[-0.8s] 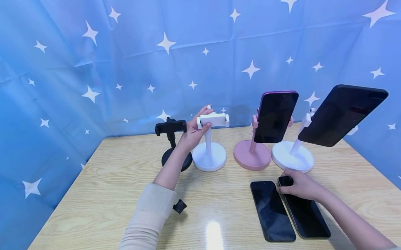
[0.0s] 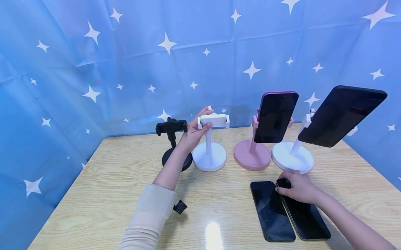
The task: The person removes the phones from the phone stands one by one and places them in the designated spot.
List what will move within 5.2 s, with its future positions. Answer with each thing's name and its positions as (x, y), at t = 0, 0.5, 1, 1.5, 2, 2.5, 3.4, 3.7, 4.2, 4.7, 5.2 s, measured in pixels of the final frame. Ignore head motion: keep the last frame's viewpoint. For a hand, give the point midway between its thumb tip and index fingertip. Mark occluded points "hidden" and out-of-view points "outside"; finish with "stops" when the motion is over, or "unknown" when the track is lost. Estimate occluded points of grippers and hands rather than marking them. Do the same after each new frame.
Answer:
pink phone stand: (253, 142) (253, 142) (253, 142) (253, 142) (253, 142) (255, 144) (252, 153) (247, 166) (233, 184) (229, 194) (229, 195)
purple-edged phone: (275, 117) (275, 117) (275, 117) (275, 117) (275, 117) (275, 117) (271, 123) (263, 134) (246, 152) (239, 164) (239, 165)
left hand: (217, 118) (216, 117) (216, 118) (223, 140) (257, 131) (263, 122) (257, 127) (248, 137) (231, 155) (226, 169) (225, 172)
right hand: (282, 186) (282, 186) (283, 186) (283, 179) (292, 132) (292, 122) (290, 130) (284, 139) (265, 156) (258, 166) (258, 167)

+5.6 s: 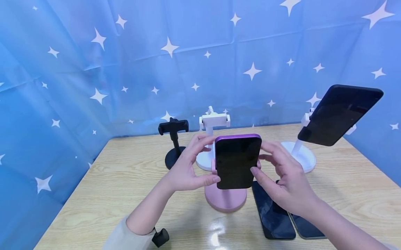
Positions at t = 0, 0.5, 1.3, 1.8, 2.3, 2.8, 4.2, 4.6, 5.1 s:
pink phone stand: (226, 192) (221, 193) (221, 193) (221, 193) (218, 190) (216, 190) (214, 190) (216, 191) (224, 184)
purple-edged phone: (237, 162) (231, 160) (231, 160) (231, 160) (231, 162) (231, 164) (232, 171) (238, 174) (263, 173)
left hand: (226, 159) (236, 163) (230, 166) (230, 165) (230, 167) (233, 168) (237, 163) (238, 159) (243, 157)

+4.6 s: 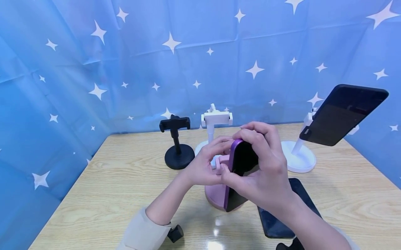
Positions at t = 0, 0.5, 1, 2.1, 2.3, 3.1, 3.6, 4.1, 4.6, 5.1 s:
pink phone stand: (217, 190) (226, 182) (228, 182) (244, 159) (247, 155) (252, 145) (255, 143) (253, 140) stops
purple-edged phone: (241, 174) (266, 173) (283, 180) (334, 209) (339, 211) (341, 212) (340, 212) (338, 211) (336, 210) (334, 210)
left hand: (241, 158) (246, 156) (249, 158) (269, 132) (274, 129) (286, 120) (289, 119) (281, 117) (277, 118) (274, 118)
right hand: (235, 153) (260, 149) (275, 156) (311, 180) (315, 182) (318, 186) (316, 187) (315, 185) (313, 185) (308, 185)

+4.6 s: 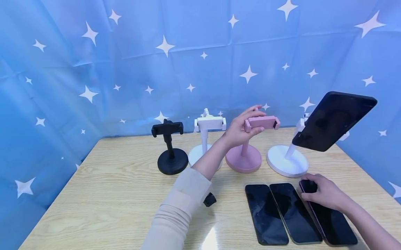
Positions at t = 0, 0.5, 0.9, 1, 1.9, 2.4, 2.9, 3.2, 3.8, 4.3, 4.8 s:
pink phone stand: (245, 146) (243, 147) (245, 147) (245, 147) (244, 147) (253, 151) (252, 150) (251, 141) stops
left hand: (270, 122) (267, 122) (263, 121) (263, 120) (262, 121) (262, 121) (256, 130) (267, 143) (307, 123) (306, 124) (305, 127)
right hand: (306, 189) (301, 190) (300, 188) (300, 188) (300, 188) (301, 187) (306, 185) (315, 176) (341, 133) (342, 137) (346, 139)

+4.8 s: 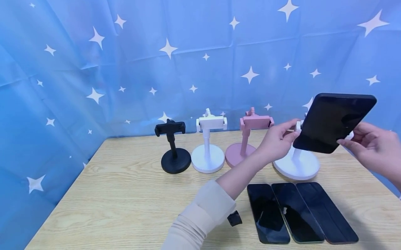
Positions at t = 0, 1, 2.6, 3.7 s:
white phone stand with wide base: (297, 153) (254, 175) (222, 190) (221, 191)
large phone in black case: (333, 122) (279, 140) (245, 160) (244, 159)
left hand: (305, 126) (255, 150) (223, 170) (234, 164)
right hand: (347, 138) (292, 150) (257, 171) (247, 159)

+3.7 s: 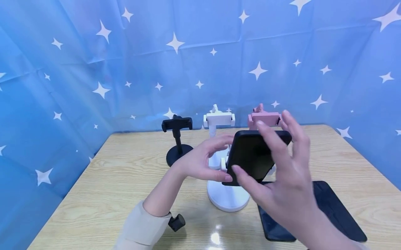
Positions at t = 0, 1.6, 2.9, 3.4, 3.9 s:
large phone in black case: (255, 157) (247, 159) hidden (255, 173) (272, 179)
left hand: (243, 161) (241, 171) (246, 166) (248, 164) (249, 163)
right hand: (255, 156) (244, 141) unknown

